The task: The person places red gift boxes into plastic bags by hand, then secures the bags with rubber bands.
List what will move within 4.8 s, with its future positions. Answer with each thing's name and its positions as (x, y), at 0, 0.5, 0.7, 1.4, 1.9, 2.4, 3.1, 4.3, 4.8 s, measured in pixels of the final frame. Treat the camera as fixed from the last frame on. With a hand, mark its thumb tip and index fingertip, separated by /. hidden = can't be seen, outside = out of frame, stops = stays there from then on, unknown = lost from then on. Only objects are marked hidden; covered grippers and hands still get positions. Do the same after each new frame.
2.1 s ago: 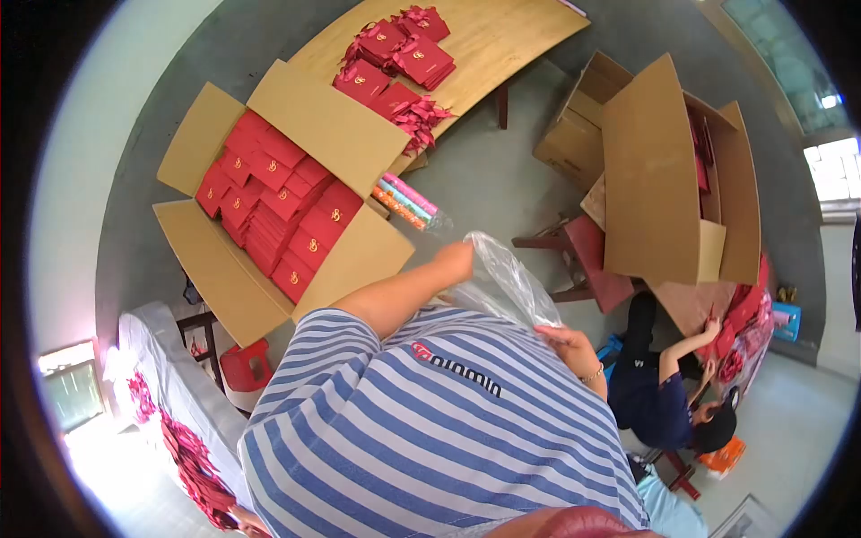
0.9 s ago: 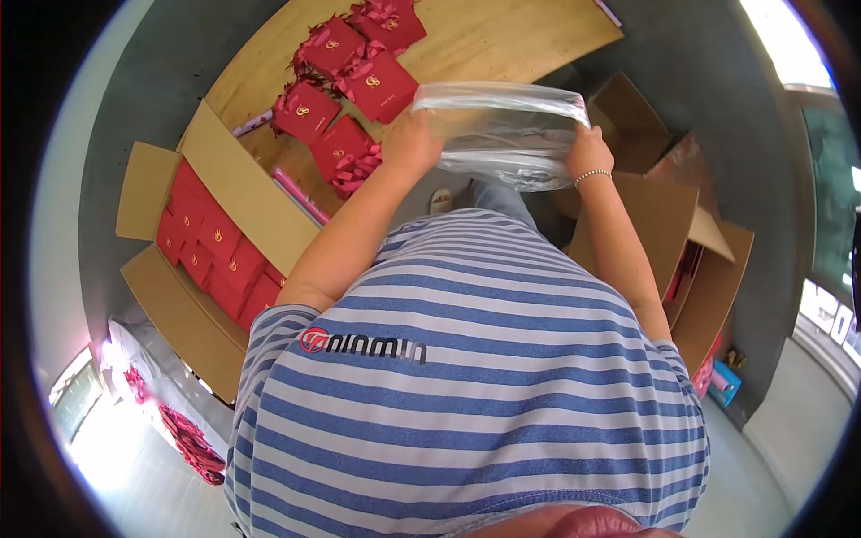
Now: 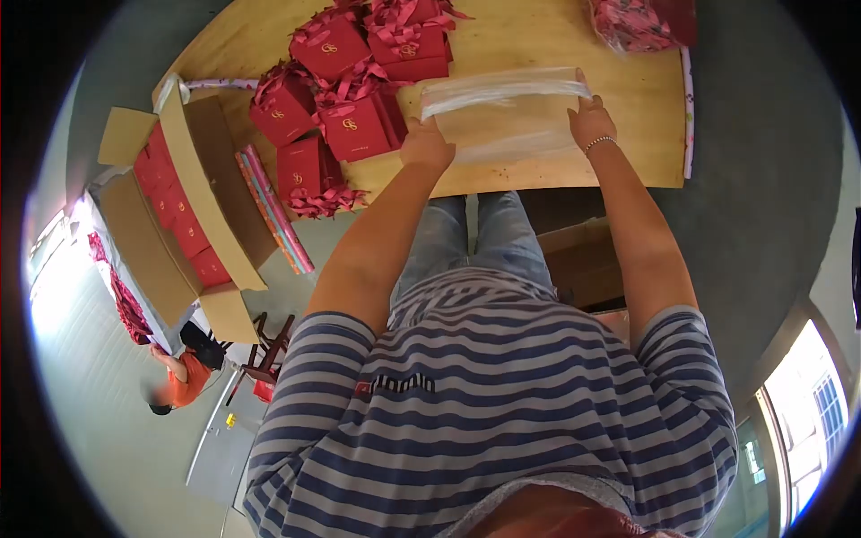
clear plastic bag: (504, 114) (511, 125) (513, 128) (519, 116) (510, 116) (529, 111) stops
stack of red ribboned gift bags: (361, 121) (361, 121) (361, 121) (361, 121) (361, 121) (361, 121) (364, 118) (374, 125) (460, 135)
left hand: (448, 147)/(425, 103) (457, 151)/(442, 122) (450, 152)/(441, 119) (462, 139)/(447, 116) (454, 132)/(460, 108) (357, 141)/(313, 143) (359, 133)/(352, 121) (360, 145)/(352, 126) (434, 147)/(430, 108)
right hand: (573, 114)/(580, 79) (513, 138)/(507, 128) (508, 120)/(506, 117) (499, 142)/(497, 132) (465, 92)/(468, 77) (383, 131)/(395, 95) (372, 123)/(381, 105) (393, 144)/(379, 129) (465, 160)/(476, 134)

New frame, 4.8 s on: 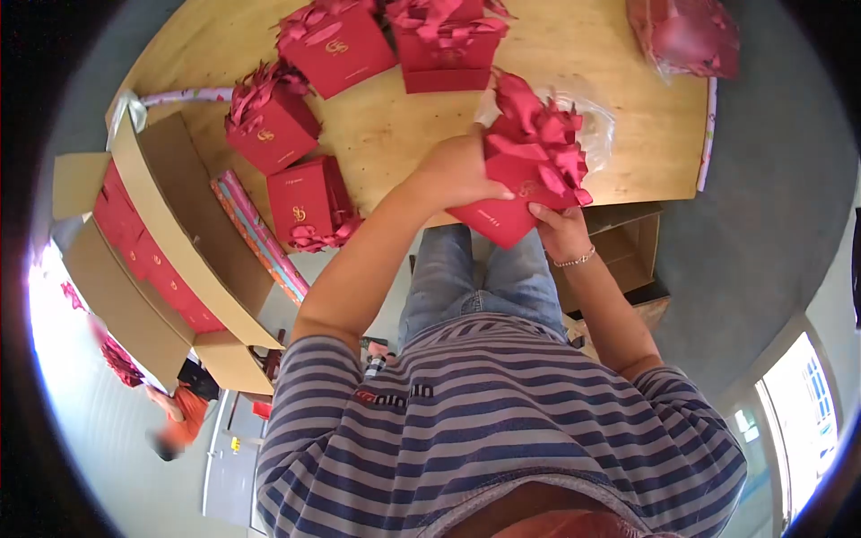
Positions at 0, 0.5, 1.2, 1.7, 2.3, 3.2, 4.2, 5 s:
clear plastic bag: (589, 124) (525, 126) (503, 130) (529, 95) (514, 91) (487, 138) stops
stack of red ribboned gift bags: (522, 175) (587, 175) (564, 136) (555, 135) (548, 133) (553, 130) (551, 126) (542, 128)
left hand: (502, 196)/(486, 140) (565, 103)/(537, 91) (528, 87)/(519, 93) (529, 83)/(525, 76) (495, 138)/(490, 137) (541, 169)/(563, 108) (531, 143)/(533, 99) (437, 79)/(394, 63)
right hand: (532, 208)/(538, 174) (598, 209)/(600, 189) (572, 166)/(575, 149) (554, 156)/(561, 141) (553, 154)/(562, 139) (545, 154)/(544, 141) (551, 107)/(546, 124) (479, 67)/(494, 46)

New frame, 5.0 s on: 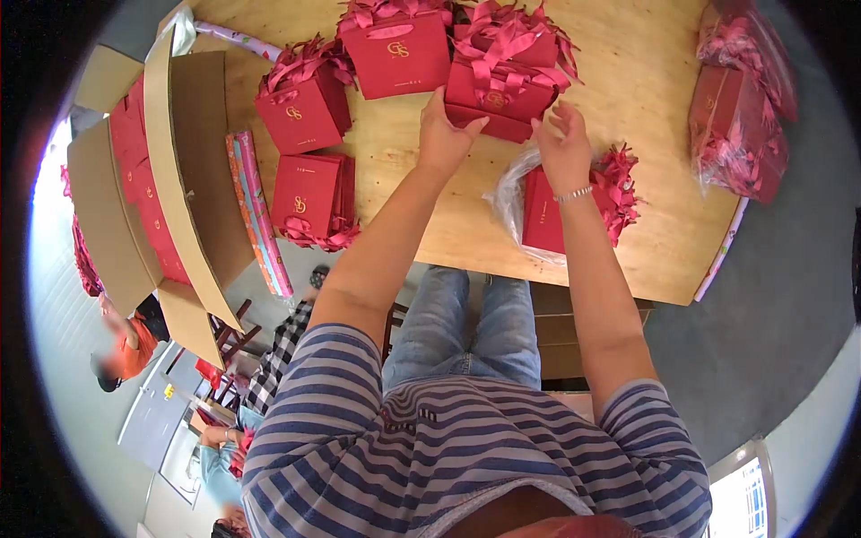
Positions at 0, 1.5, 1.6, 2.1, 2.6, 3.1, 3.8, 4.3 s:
stack of red ribboned gift bags: (503, 81) (515, 66) (514, 66) (548, 84) (557, 95) (638, 133) (571, 252) (570, 216)
left hand: (485, 120)/(448, 87) (510, 107)/(465, 64) (511, 110)/(466, 66) (532, 112)/(469, 51) (541, 121)/(548, 93) (650, 144)/(631, 92) (526, 285)/(522, 269) (573, 218)/(532, 185)
right hand: (532, 123)/(554, 106) (532, 68)/(551, 65) (531, 67)/(546, 63) (570, 99)/(579, 78) (589, 127)/(586, 107) (661, 162)/(661, 144) (613, 260)/(587, 210) (590, 218)/(572, 177)

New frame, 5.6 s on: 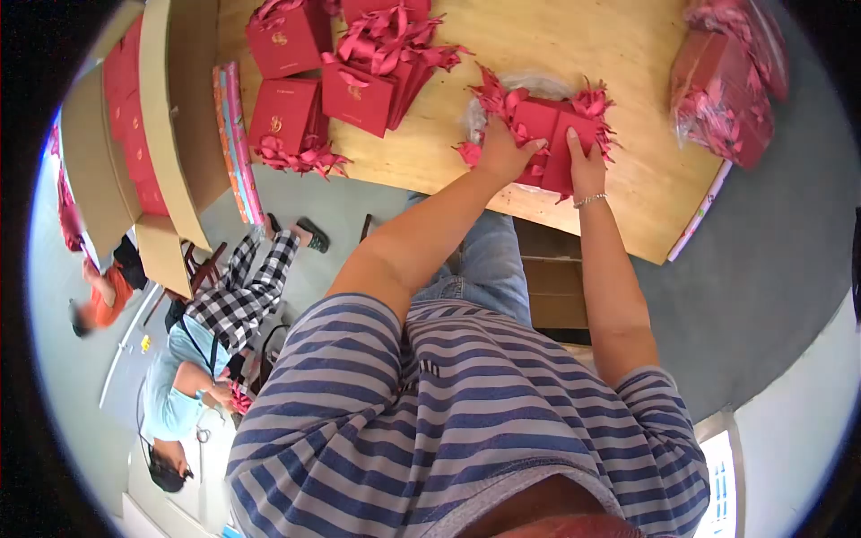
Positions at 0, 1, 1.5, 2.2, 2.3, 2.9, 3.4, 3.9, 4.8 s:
stack of red ribboned gift bags: (374, 78) (374, 78) (374, 78) (389, 74) (389, 74) (398, 93) (399, 99) (378, 81) (428, 110)
left hand: (539, 143)/(502, 116) (492, 173)/(470, 133) (320, 136)/(307, 125) (355, 82)/(333, 48) (357, 82)/(343, 47) (365, 114)/(352, 71) (373, 118)/(366, 86) (369, 113)/(365, 77) (403, 114)/(416, 69)
right hand: (570, 131)/(577, 137) (551, 169)/(556, 152) (451, 154)/(447, 134) (378, 101)/(408, 66) (385, 100)/(415, 65) (400, 127)/(419, 83) (383, 138)/(397, 78) (350, 127)/(356, 68) (442, 159)/(525, 96)

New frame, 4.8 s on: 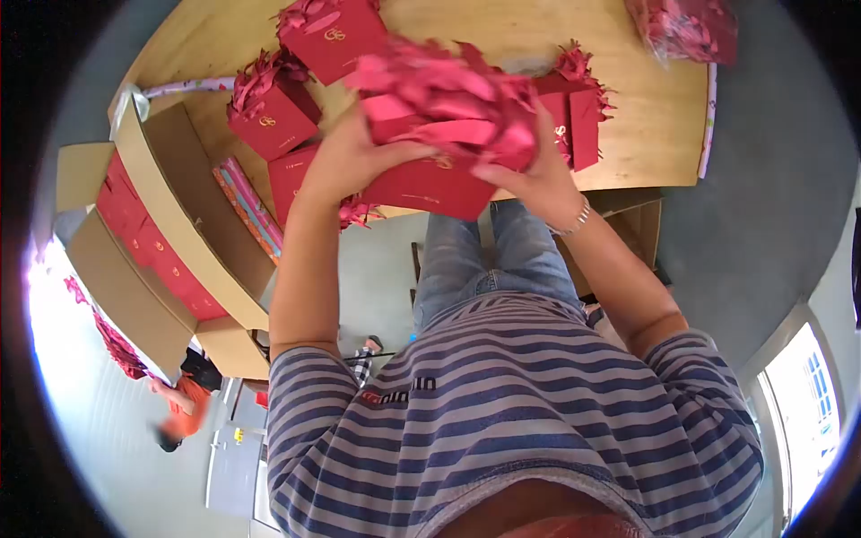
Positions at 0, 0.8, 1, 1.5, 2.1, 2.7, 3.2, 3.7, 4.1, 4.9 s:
stack of red ribboned gift bags: (441, 134) (558, 133) (558, 132) (555, 120) (549, 120) (551, 121) (553, 123) stops
stack of red ribboned gift bags: (334, 35) (334, 35) (334, 35) (334, 35) (334, 32) (364, 32) (362, 6) (414, 21) outside (449, 32)
left hand: (426, 149)/(418, 104) (575, 127)/(573, 83) (566, 124)/(569, 82) (560, 116)/(558, 85) (339, 51)/(301, 64) (346, 28)/(329, 25) (359, 18)/(320, 9) (383, 45)/(378, 26) (407, 16)/outside (406, 50)/(416, 28)
right hand: (478, 175)/(522, 91) (583, 152)/(584, 145) (588, 164)/(612, 158) (546, 162)/(555, 124) (541, 159)/(545, 122) (540, 160)/(547, 124) (540, 160)/(547, 124) (542, 160)/(550, 125) (545, 163)/(553, 128) (546, 163)/(554, 131)

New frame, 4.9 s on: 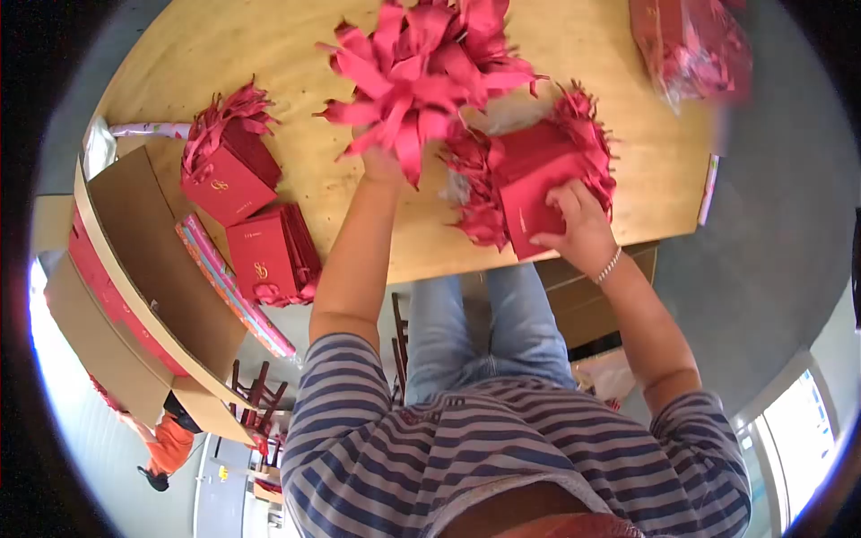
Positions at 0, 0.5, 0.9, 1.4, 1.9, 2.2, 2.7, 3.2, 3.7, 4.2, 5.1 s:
stack of red ribboned gift bags: (549, 195) (546, 182) (592, 123) (577, 113) stops
stack of red ribboned gift bags: (424, 74) (438, 151) (559, 202) (553, 192) (564, 189) (560, 207) (560, 206) (549, 192) (546, 197) (545, 194) (541, 188)
left hand: (369, 101)/(382, 71) (446, 177)/(432, 150) (556, 237)/(542, 208) (567, 219)/(541, 195) (517, 222)/(543, 204) (491, 207)/(520, 194) (581, 229)/(522, 215) (561, 216)/(508, 207) (536, 233)/(494, 203) (484, 230)/(470, 221) (495, 235)/(477, 222)
right hand: (540, 241)/(552, 203) (545, 236)/(555, 188) (579, 211)/(565, 189) (615, 212)/(599, 177) (640, 201)/(615, 171) (614, 209)/(601, 182) (601, 203)/(592, 175) (575, 215)/(584, 211) (569, 178)/(574, 210) (567, 190)/(576, 211) (568, 192)/(577, 215)

